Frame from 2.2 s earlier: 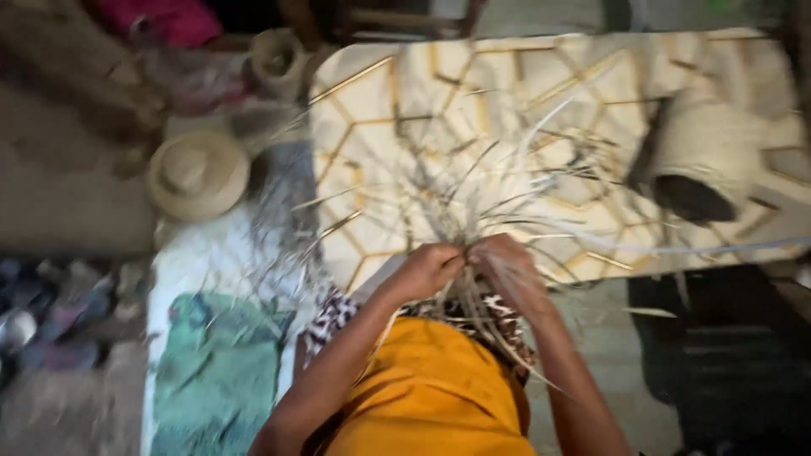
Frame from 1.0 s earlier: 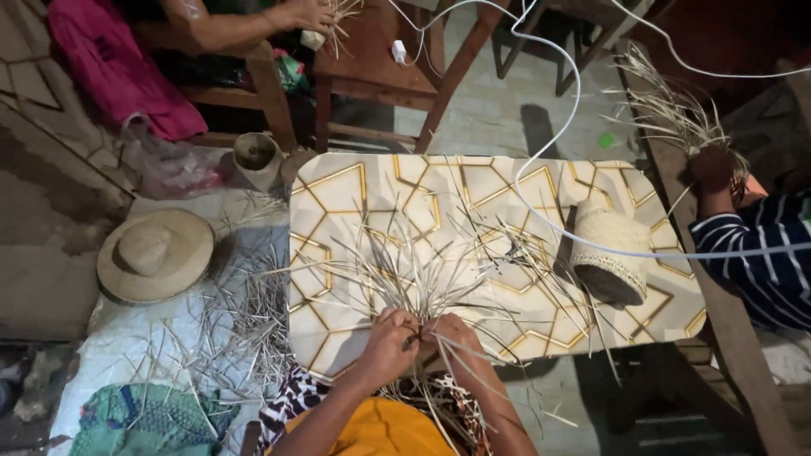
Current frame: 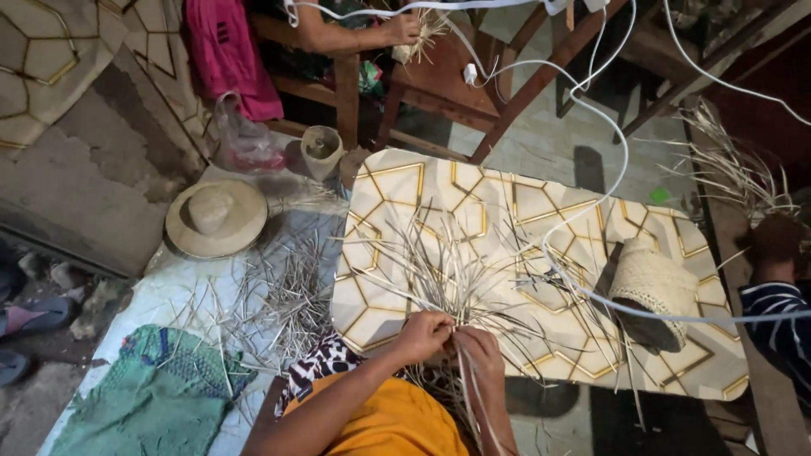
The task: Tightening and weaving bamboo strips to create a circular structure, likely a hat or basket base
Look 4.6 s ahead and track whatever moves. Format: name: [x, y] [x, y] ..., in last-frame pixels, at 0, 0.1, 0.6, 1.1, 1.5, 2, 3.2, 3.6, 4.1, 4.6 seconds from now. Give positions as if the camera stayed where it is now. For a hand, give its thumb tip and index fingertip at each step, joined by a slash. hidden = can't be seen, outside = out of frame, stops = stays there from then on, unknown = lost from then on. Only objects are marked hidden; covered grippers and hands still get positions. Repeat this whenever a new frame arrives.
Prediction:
partly woven bamboo strip bundle: [455, 314] [457, 313] [459, 317] [454, 312] [453, 310] [452, 308] [451, 310] [452, 312] [456, 297] [459, 304]
left hand: [454, 326]/[457, 338] [456, 325]/[454, 341] [455, 340]/[454, 350] [454, 323]/[447, 336] [457, 320]/[453, 341] [451, 313]/[448, 327] [457, 313]/[449, 325] [452, 313]/[441, 336] [452, 320]/[445, 326] [469, 315]/[440, 330]
right hand: [460, 338]/[456, 331] [454, 350]/[452, 335] [455, 352]/[457, 327] [453, 336]/[451, 346] [467, 327]/[458, 323] [460, 328]/[460, 324] [465, 317]/[466, 314] [467, 324]/[466, 323] [451, 329]/[463, 311] [441, 355]/[476, 311]

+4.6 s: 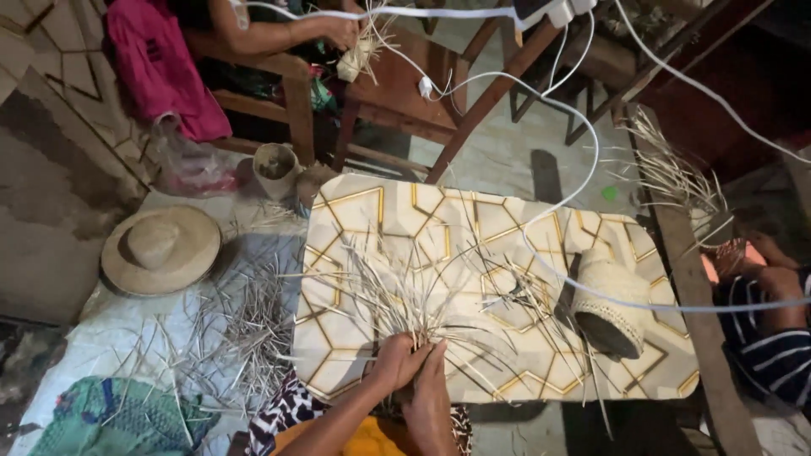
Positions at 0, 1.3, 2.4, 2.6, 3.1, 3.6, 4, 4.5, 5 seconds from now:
left hand: [434, 343]/[405, 362] [427, 342]/[399, 356] [416, 335]/[406, 343] [418, 338]/[409, 340] [420, 338]/[408, 337] [418, 341]/[414, 331] [417, 342]/[411, 350] [414, 331]/[403, 346] [415, 333]/[401, 345]
right hand: [407, 391]/[439, 341] [404, 381]/[434, 341] [421, 359]/[424, 353] [414, 360]/[415, 354] [419, 359]/[418, 354] [424, 335]/[421, 329] [424, 332]/[426, 329] [420, 333]/[424, 334] [411, 373]/[409, 370]

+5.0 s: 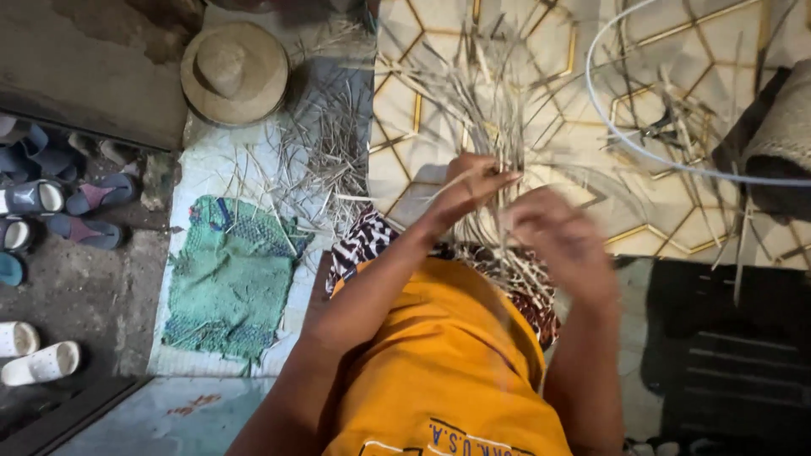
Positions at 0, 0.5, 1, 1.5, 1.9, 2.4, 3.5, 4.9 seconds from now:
left hand: [514, 174]/[493, 187] [514, 187]/[503, 183] [496, 187]/[494, 188] [490, 183]/[492, 183] [484, 180]/[484, 177] [504, 176]/[499, 178] [503, 176]/[485, 188] [520, 170]/[497, 178]
right hand: [513, 222]/[511, 217] [512, 196]/[510, 222] [506, 205]/[499, 220] [506, 205]/[497, 210] [517, 198]/[517, 192] [491, 218]/[495, 203] [474, 203]/[473, 206] [496, 201]/[494, 195]

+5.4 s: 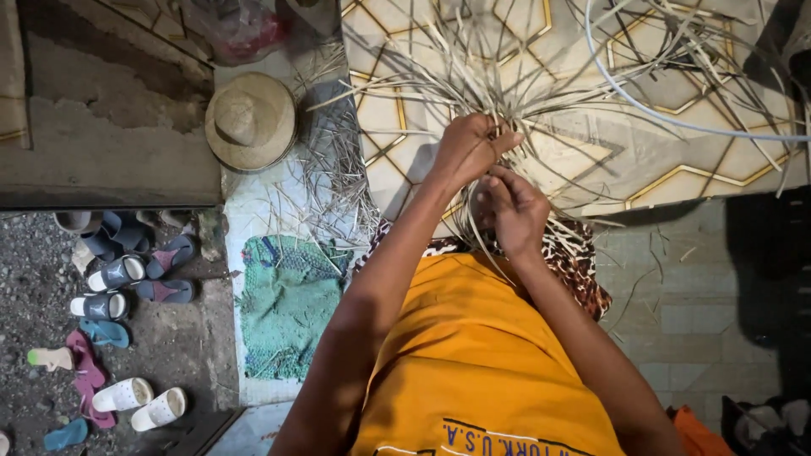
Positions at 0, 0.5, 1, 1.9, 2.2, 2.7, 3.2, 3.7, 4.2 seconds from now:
partly woven bamboo strip bundle: [503, 128] [496, 129] [497, 140] [498, 139] [499, 142] [493, 148] [494, 159] [495, 161] [488, 165]
left hand: [518, 145]/[500, 147] [511, 144]/[498, 153] [495, 152]/[489, 155] [503, 156]/[494, 160] [500, 159]/[494, 162] [487, 168]/[488, 170] [478, 170]/[475, 173] [477, 169]/[477, 167] [466, 177]/[461, 168]
right hand: [491, 179]/[489, 173] [504, 165]/[496, 173] [486, 178]/[485, 184] [490, 183]/[490, 188] [487, 176]/[485, 188] [489, 184]/[487, 191] [514, 162]/[513, 140] [513, 160]/[519, 147] [511, 162]/[516, 150]

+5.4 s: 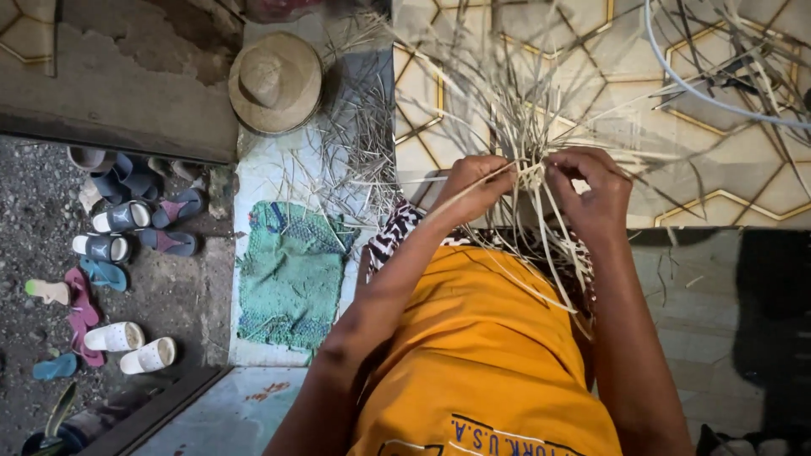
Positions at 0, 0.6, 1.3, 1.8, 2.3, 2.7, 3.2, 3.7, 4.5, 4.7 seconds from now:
partly woven bamboo strip bundle: [530, 167] [527, 156] [530, 143] [529, 162] [531, 159] [525, 163] [532, 154] [524, 157] stops
right hand: [553, 166]/[553, 157] [532, 165]/[535, 160] [537, 163]/[535, 156] [533, 188]/[529, 183] [533, 175]/[539, 170] [528, 193]/[530, 184] [542, 171]/[547, 160] [543, 177]/[537, 175] [542, 184]/[532, 186] [546, 169]/[540, 166]

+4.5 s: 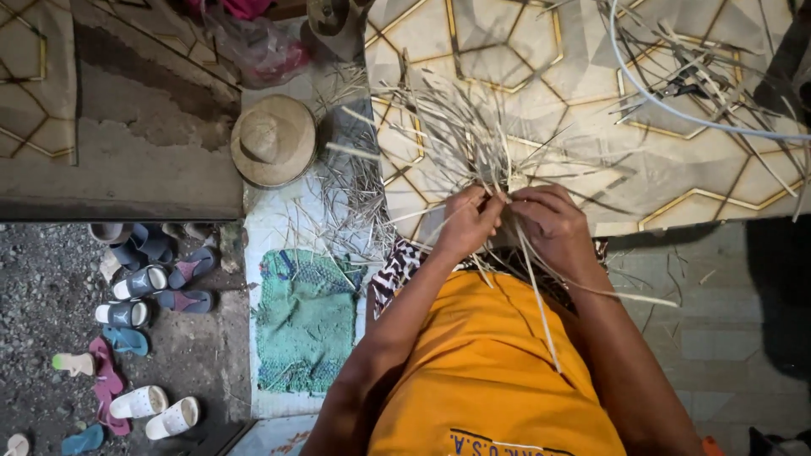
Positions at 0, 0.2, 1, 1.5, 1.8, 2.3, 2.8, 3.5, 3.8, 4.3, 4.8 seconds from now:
partly woven bamboo strip bundle: [499, 187] [503, 184] [510, 187] [512, 185] [512, 187] [509, 185] [516, 184] [521, 196] [526, 193] [528, 195] [525, 183]
left hand: [500, 193]/[502, 203] [501, 195]/[499, 204] [505, 194]/[505, 206] [510, 197]/[491, 184] [506, 197]/[495, 183] [515, 196]/[506, 175] [509, 199]/[505, 195] [512, 208]/[505, 212] [513, 200]/[508, 200] [514, 198]/[517, 193] [515, 201]/[523, 192]
right hand: [519, 205]/[510, 208] [521, 191]/[514, 189] [528, 206]/[530, 206] [535, 196]/[523, 189] [529, 190]/[529, 179] [518, 194]/[524, 183] [521, 200]/[527, 193] [521, 212]/[523, 205] [533, 203]/[544, 179] [551, 196]/[551, 186] [540, 199]/[532, 189]

